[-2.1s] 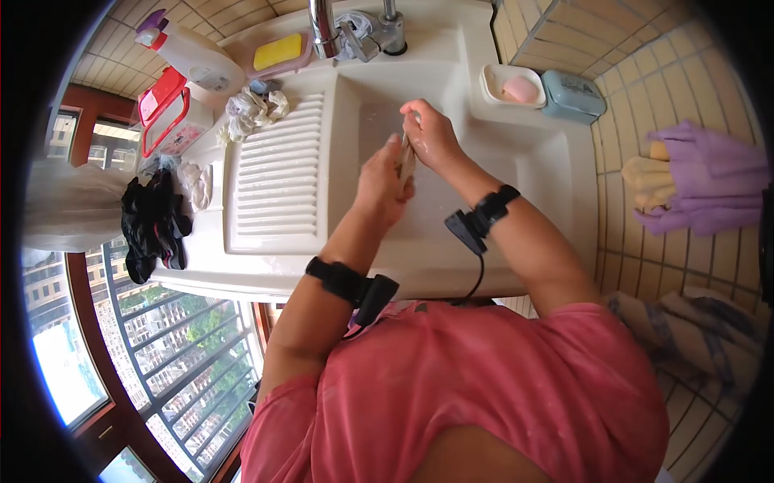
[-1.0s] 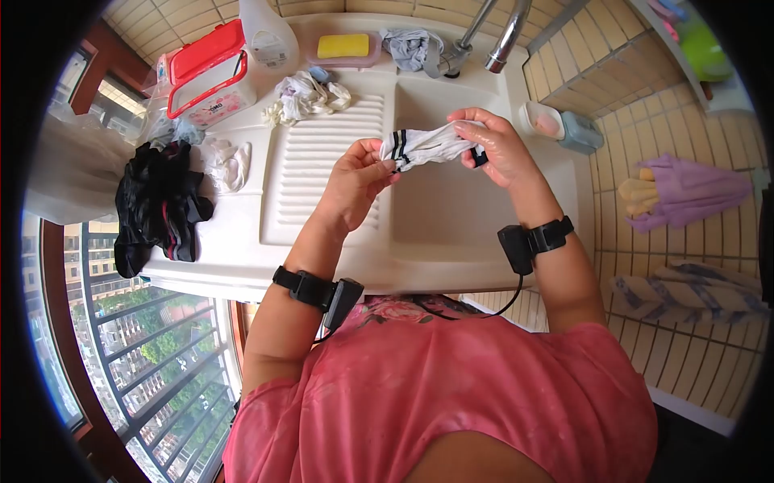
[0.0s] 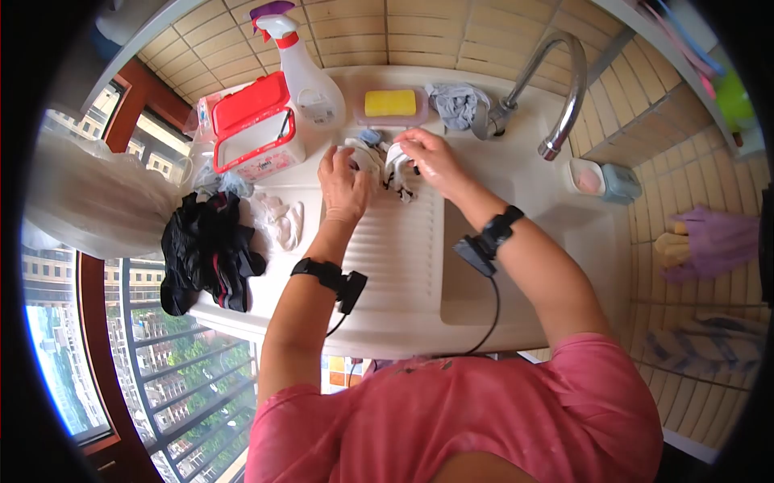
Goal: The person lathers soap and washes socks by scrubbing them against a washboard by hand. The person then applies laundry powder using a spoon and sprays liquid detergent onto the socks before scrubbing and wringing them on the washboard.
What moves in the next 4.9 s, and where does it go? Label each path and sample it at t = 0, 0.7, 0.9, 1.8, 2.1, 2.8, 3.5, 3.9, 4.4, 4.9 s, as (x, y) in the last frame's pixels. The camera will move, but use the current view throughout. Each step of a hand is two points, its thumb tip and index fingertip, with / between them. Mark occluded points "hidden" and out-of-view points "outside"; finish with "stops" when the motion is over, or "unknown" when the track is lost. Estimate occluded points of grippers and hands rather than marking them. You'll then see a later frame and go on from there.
left hand: (362, 169)/(356, 153) (381, 172)/(371, 163) (395, 232)/(390, 211) (388, 233)/(387, 221) (377, 173)/(373, 166) (380, 190)/(378, 178) (379, 189)/(376, 184) (367, 161)/(362, 154) (368, 157)/(361, 148) (373, 160)/(370, 158)
right hand: (398, 146)/(392, 145) (386, 175)/(386, 175) (391, 234)/(396, 232) (391, 232)/(392, 227) (381, 180)/(381, 170) (383, 195)/(386, 196) (386, 192)/(388, 189) (377, 159)/(381, 155) (373, 158)/(377, 158) (380, 156)/(381, 153)

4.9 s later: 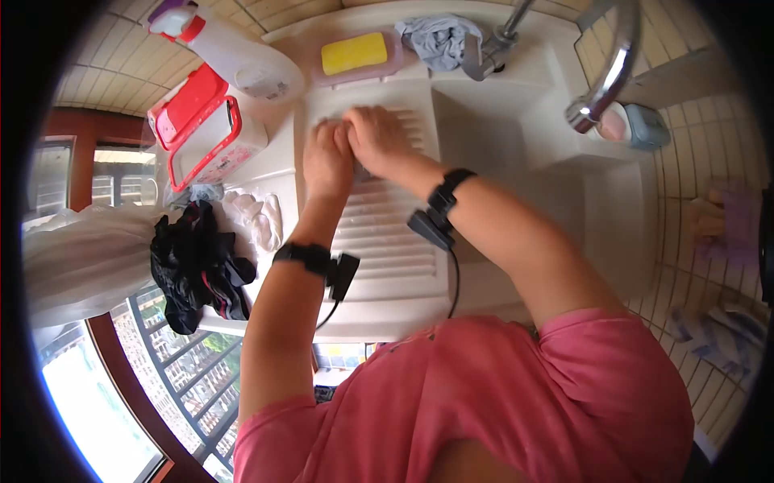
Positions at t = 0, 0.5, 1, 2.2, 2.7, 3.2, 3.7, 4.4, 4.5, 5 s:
white sock with black stripes: hidden (428, 192) (428, 192) hidden hidden hidden hidden hidden hidden (373, 174)
cream sock: hidden (396, 175) (401, 175) hidden hidden (360, 190) hidden hidden hidden hidden
lilac and blue sock: hidden hidden hidden hidden hidden (375, 215) (371, 203) (367, 191) (367, 189) hidden
left hand: (342, 130)/(339, 126) (395, 162)/(368, 151) (390, 161)/(368, 148) (372, 223)/(367, 209) (374, 213)/(369, 196) (336, 179)/(337, 170) (352, 148)/(338, 141) (363, 195)/(359, 190) (346, 139)/(342, 137) (349, 127)/(342, 125)
right hand: (350, 123)/(350, 118) (512, 156)/(504, 162) (477, 139)/(471, 142) (381, 216)/(376, 205) (379, 220)/(374, 214) (371, 170)/(375, 164) (355, 155)/(356, 151) (369, 200)/(365, 193) (354, 144)/(351, 134) (356, 126)/(357, 121)

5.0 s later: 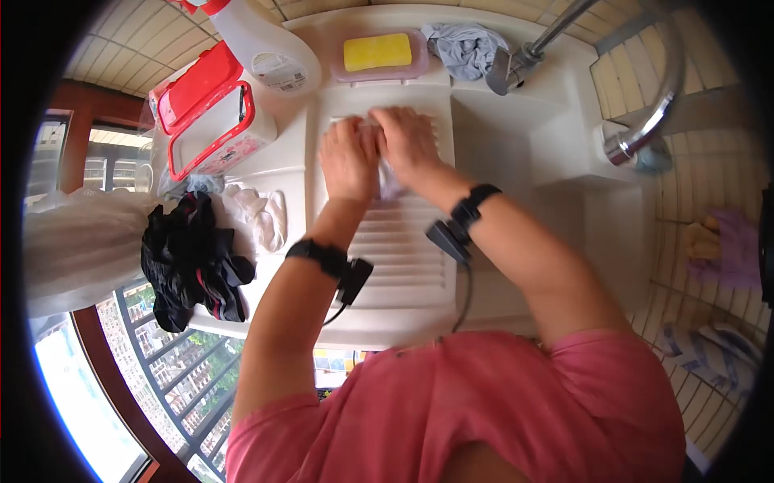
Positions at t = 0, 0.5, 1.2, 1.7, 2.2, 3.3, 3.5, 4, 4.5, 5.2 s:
white sock with black stripes: (388, 179) (382, 171) (540, 271) (610, 263) (582, 233) (421, 275) (409, 266) (412, 289) (393, 316) (372, 279)
white sock with black stripes: hidden hidden (539, 270) (609, 262) hidden (424, 284) (417, 281) (408, 311) (367, 327) (316, 275)
cream sock: hidden (363, 135) (603, 367) hidden hidden (371, 391) stops
lilac and blue sock: hidden hidden (575, 309) hidden hidden hidden (376, 333) stops
left hand: (370, 128)/(362, 125) (362, 133)/(351, 123) (486, 194)/(542, 194) (570, 185)/(582, 188) (560, 187)/(549, 195) (408, 254)/(402, 234) (388, 240)/(393, 234) (391, 269)/(392, 238) (370, 297)/(371, 264) (268, 249)/(292, 230)
right hand: (377, 128)/(378, 123) (373, 130)/(373, 123) (503, 297)/(526, 244) (602, 247)/(612, 232) (590, 194)/(589, 205) (410, 238)/(403, 222) (430, 237)/(426, 225) (420, 254)/(413, 239) (449, 269)/(451, 248) (396, 275)/(396, 262)

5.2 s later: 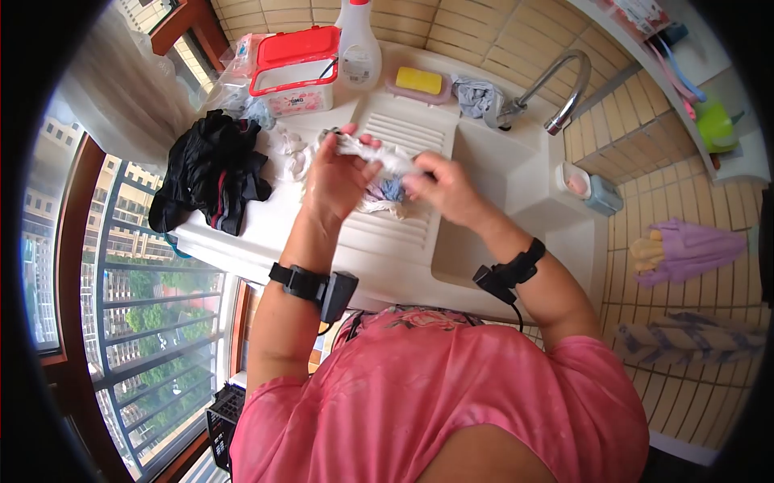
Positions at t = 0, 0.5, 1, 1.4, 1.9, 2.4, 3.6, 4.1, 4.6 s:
white sock with black stripes: (399, 164) (429, 195) (429, 176) (434, 198) (428, 184) (466, 181) (450, 173) (425, 194) (411, 191)
white sock with black stripes: (365, 150) (421, 143) (383, 152) (414, 166) (417, 161) (410, 161) (409, 163) (433, 182) (410, 170)
cream sock: (380, 208) (380, 208) (380, 208) (380, 208) (380, 208) (380, 208) (380, 208) (356, 197) (354, 203)
white frilly sock: (310, 169) (310, 169) (310, 169) (310, 169) (310, 169) (310, 169) (310, 169) (334, 162) (321, 185)
left hand: (331, 136)/(355, 129) (387, 163)/(384, 150) (373, 148)/(394, 159) (413, 184)/(417, 183) (389, 187)/(396, 184) (357, 188)/(365, 186) (362, 196)/(362, 192) (339, 166)/(339, 166) (312, 153)/(317, 149)
right hand: (408, 182)/(408, 179) (458, 108)/(446, 147) (433, 131)/(424, 129) (439, 132)/(435, 149) (461, 140)/(463, 138) (461, 126)/(455, 131) (466, 127)/(461, 126) (419, 171)/(421, 170) (389, 160)/(387, 152)

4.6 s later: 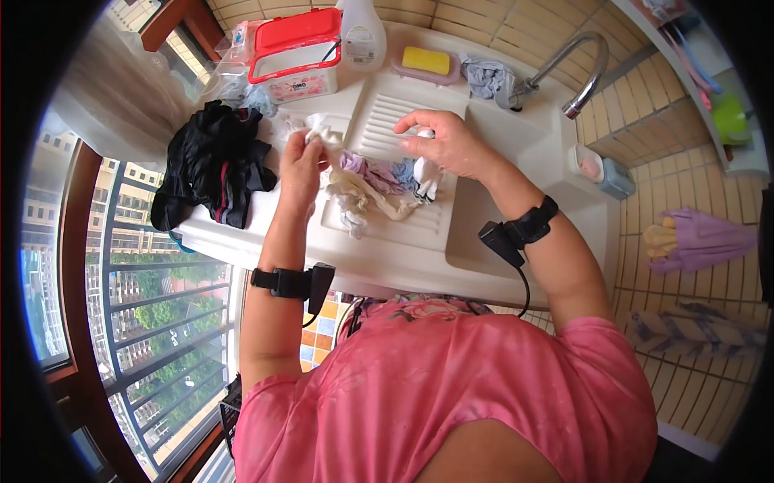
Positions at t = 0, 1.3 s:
white sock with black stripes: (426, 176) (420, 140)
white frilly sock: (333, 175) (328, 230)
left hand: (318, 139)/(323, 134) (329, 200)/(329, 182)
right hand: (402, 144)/(399, 136) (424, 169)/(418, 155)

